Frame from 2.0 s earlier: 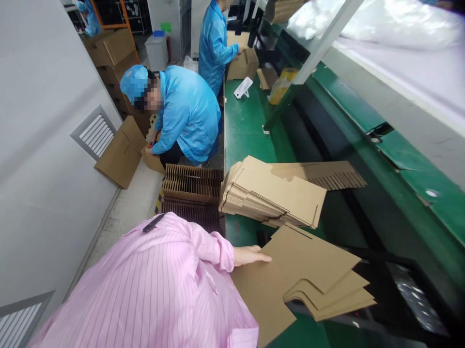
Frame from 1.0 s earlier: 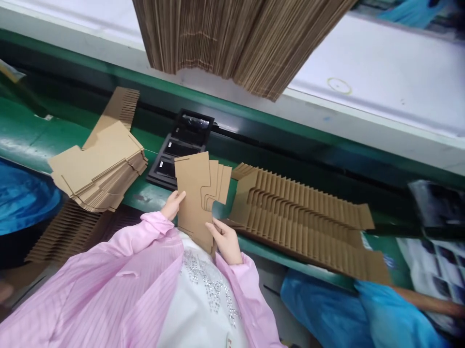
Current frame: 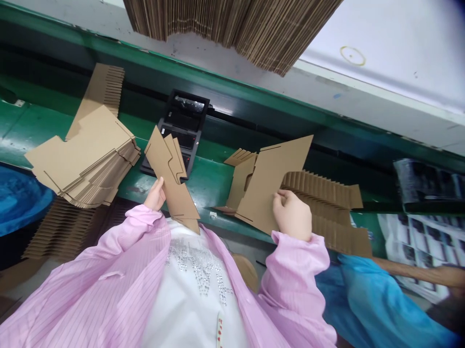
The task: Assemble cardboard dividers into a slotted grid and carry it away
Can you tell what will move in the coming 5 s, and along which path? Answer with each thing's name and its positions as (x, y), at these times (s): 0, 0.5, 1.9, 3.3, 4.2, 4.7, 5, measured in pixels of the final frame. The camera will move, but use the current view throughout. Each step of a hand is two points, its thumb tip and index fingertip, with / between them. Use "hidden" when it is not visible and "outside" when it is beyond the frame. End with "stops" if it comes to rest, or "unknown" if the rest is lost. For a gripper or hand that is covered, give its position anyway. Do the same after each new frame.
bunch of notched cardboard dividers: (171, 177) (168, 178) (179, 178) (184, 178) (173, 175) stops
notched cardboard divider sheet: (267, 182) (258, 180) (238, 176) hidden hidden hidden hidden
notched cardboard divider sheet: hidden hidden hidden hidden (264, 178) (250, 177) (248, 176)
right hand: (275, 198)/(276, 195) (267, 193)/(268, 189) (211, 187)/(211, 177) (211, 224)/(209, 217) (268, 218)/(283, 211) (251, 210)/(262, 204) (248, 208)/(258, 202)

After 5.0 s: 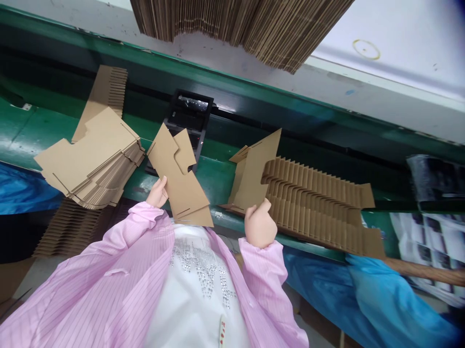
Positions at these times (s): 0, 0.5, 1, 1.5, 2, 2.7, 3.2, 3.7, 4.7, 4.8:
bunch of notched cardboard dividers: (179, 176) (179, 176) (178, 176) (178, 177) (180, 177) (188, 179) (196, 175) (173, 173) stops
notched cardboard divider sheet: (254, 175) (247, 178) (253, 175) (243, 178) (241, 178) (240, 173) hidden hidden hidden hidden
notched cardboard divider sheet: hidden hidden hidden hidden hidden hidden (260, 165) (267, 175) (249, 174) (248, 173)
left hand: (165, 178)/(170, 176) (165, 178)/(169, 177) (163, 178)/(168, 176) (164, 178)/(169, 176) (166, 178)/(171, 176) (174, 179)/(175, 176) (185, 182)/(183, 176) (163, 180)/(161, 174) stops
right hand: (255, 207)/(264, 201) (249, 206)/(256, 200) (253, 206)/(262, 200) (245, 203)/(251, 198) (243, 185)/(247, 178) (209, 196)/(204, 191) (263, 200)/(266, 196) (274, 200)/(285, 200) (251, 194)/(261, 191) (251, 194)/(260, 192)

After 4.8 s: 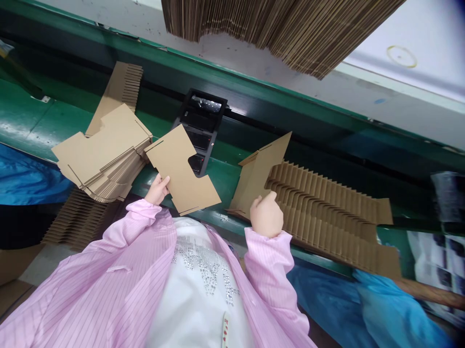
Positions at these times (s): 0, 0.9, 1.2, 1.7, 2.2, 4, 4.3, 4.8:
bunch of notched cardboard dividers: (180, 172) (180, 173) (179, 172) (181, 174) (99, 112) (144, 149) stops
notched cardboard divider sheet: (259, 178) (248, 179) (247, 177) (243, 179) (244, 176) hidden hidden hidden
slotted cardboard grid: (316, 210) (316, 210) (316, 210) (316, 210) (316, 210) (316, 210) (302, 209) (291, 205)
left hand: (170, 178)/(169, 173) (170, 179)/(168, 174) (169, 178)/(167, 174) (169, 177)/(166, 174) (94, 129)/(70, 115) (303, 255)/(299, 258) (294, 238)/(292, 236) (276, 233)/(277, 232)
right hand: (260, 199)/(269, 197) (243, 190)/(257, 179) (250, 180)/(249, 180) (246, 181)/(242, 182) (244, 211)/(240, 204) (355, 182)/(348, 175) (309, 181)/(303, 180) (306, 179)/(298, 179)

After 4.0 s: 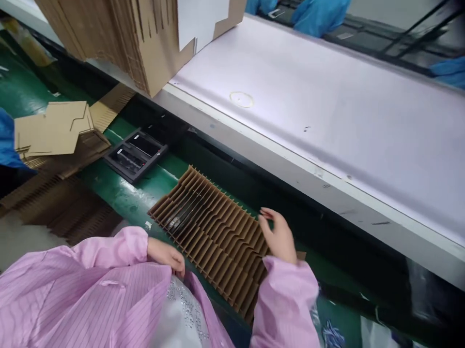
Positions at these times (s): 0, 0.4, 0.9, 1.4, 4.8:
slotted cardboard grid: (217, 237) (209, 233) (210, 230) (203, 233) (92, 215)
left hand: (181, 272)/(181, 277) (181, 254)/(184, 253) (183, 251)/(183, 250) (180, 252)/(177, 252) (102, 234)/(107, 231)
right hand: (262, 220)/(263, 213) (237, 212)/(237, 211) (239, 212)/(237, 212) (233, 209)/(231, 210) (82, 205)/(85, 203)

